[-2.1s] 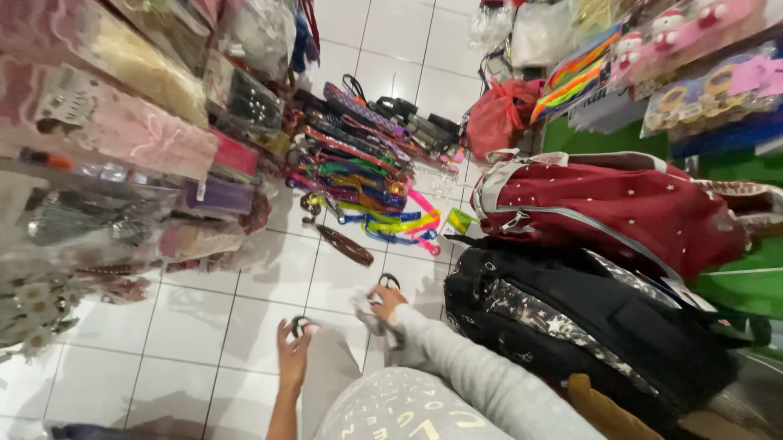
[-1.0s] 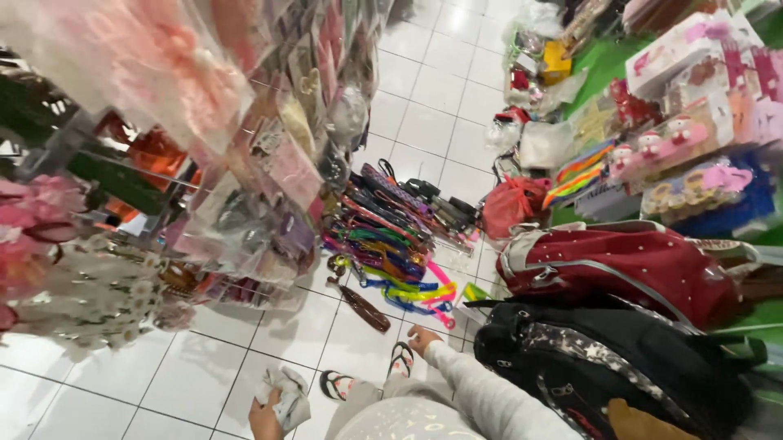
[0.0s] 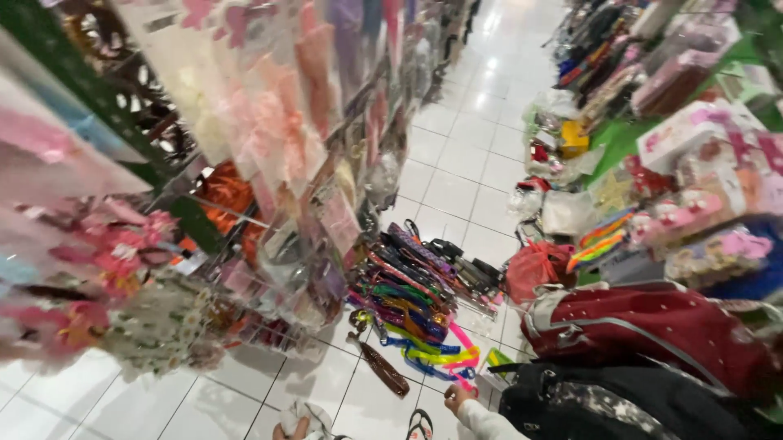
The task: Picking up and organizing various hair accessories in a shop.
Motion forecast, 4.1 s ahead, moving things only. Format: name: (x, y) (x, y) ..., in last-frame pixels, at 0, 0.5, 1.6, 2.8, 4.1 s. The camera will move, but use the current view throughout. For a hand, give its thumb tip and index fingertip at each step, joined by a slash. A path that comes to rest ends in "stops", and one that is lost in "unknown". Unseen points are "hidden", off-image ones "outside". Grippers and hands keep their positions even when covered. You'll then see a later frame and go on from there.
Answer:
grey cleaning cloth: (308, 423) hidden (312, 418) (396, 243) (448, 221)
bunch of pink bow headband packs: (269, 128) (269, 128) (269, 128) (269, 128) (309, 82)
left hand: (308, 406)/(290, 409) (312, 413)/(293, 400) (305, 409)/(275, 409) (364, 220)/(307, 186) (323, 22)/(274, 2)
right hand: (444, 400)/(445, 395) (411, 369)/(412, 359) (362, 129)/(374, 80) (404, 251)/(396, 231) (454, 214)/(451, 201)

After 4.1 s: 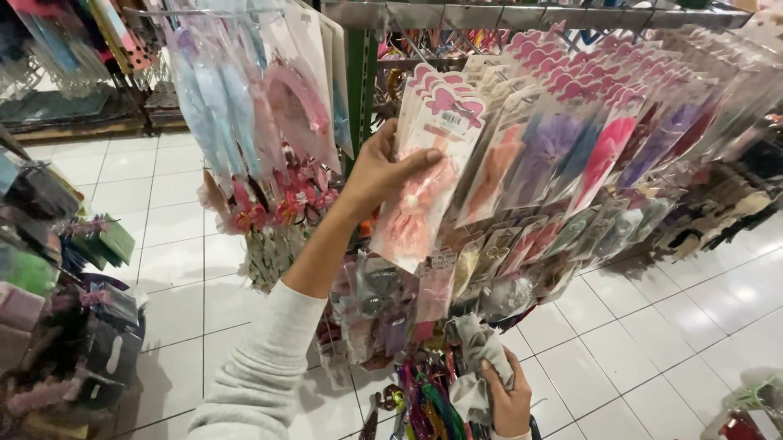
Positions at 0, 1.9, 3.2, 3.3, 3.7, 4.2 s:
grey cleaning cloth: (477, 364) (493, 224) (589, 289) (570, 298) (469, 347) (402, 370)
bunch of pink bow headband packs: (425, 183) (455, 205) (423, 265) (398, 282) (324, 355) (293, 412)
left hand: (437, 157)/(425, 128) (482, 176)/(488, 164) (416, 288)/(422, 237) (385, 306)/(392, 261) (317, 371)/(337, 328) (290, 399)/(295, 378)
right hand: (485, 362)/(495, 350) (501, 191)/(538, 170) (607, 301)/(608, 274) (584, 301)/(601, 271) (480, 330)/(477, 318) (427, 326)/(402, 337)

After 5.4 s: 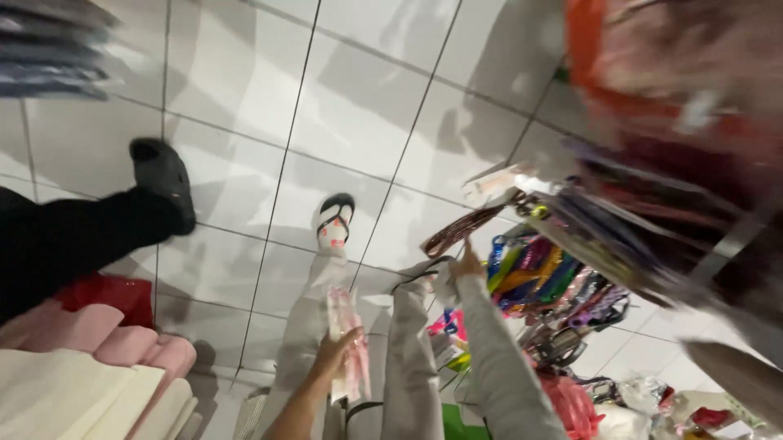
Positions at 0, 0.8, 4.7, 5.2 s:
grey cleaning cloth: (445, 281) (431, 221) hidden hidden
bunch of pink bow headband packs: (347, 346) (346, 315) hidden hidden
single peach bow headband pack: (495, 183) (460, 163) hidden hidden
left hand: (360, 328)/(359, 328) (356, 304)/(353, 300) unknown
right hand: (450, 260)/(468, 233) (439, 195)/(449, 186) unknown

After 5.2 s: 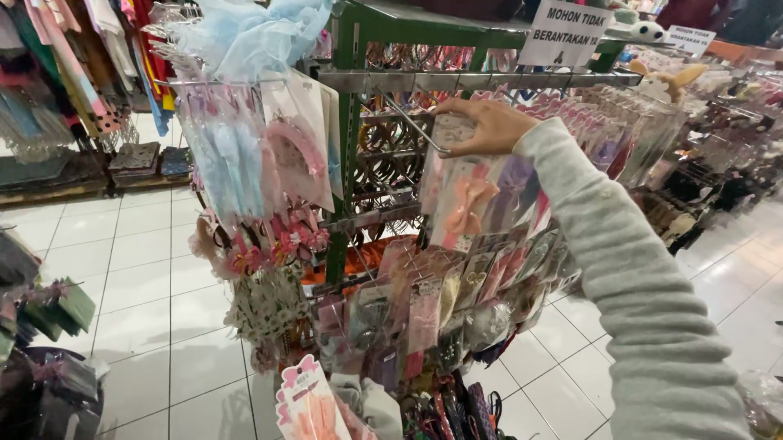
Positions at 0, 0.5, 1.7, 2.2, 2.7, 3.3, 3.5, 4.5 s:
bunch of pink bow headband packs: hidden hidden hidden (324, 412) (324, 422) outside outside (268, 438)
bunch of orange and green bow packs: (465, 196) (481, 206) outside outside outside outside outside (292, 439)
right hand: (446, 158)/(437, 114) (447, 166)/(452, 129) (326, 388)/(338, 362) (343, 379)/(349, 337) (393, 375)/(403, 324) outside outside (300, 426)/(309, 420)

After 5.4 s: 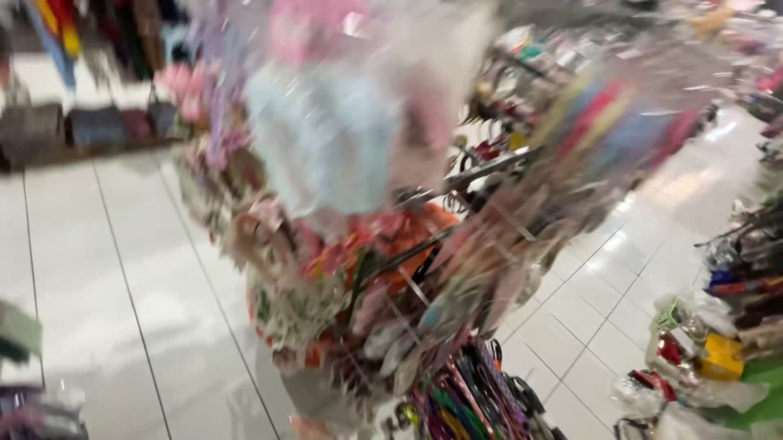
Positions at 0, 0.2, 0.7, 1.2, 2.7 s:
bunch of purple, blue, yellow and pink headband packs: (599, 122) (599, 122) (599, 122) (566, 157) (483, 404)
right hand: (491, 432)/(486, 417) (535, 386)/(527, 374) (721, 185)/(735, 149) (744, 139)/outside (551, 375)/(522, 343)

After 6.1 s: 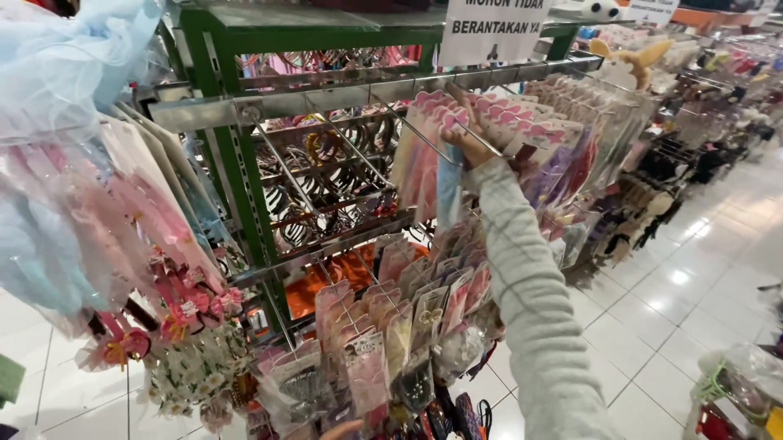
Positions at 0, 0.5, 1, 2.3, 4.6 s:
bunch of pink, blue and cream headband packs: (431, 165) (436, 187) (459, 229) outside hidden
right hand: (443, 139)/(453, 88) (460, 135)/(454, 124) (485, 164)/(468, 156) outside (484, 141)/(495, 101)

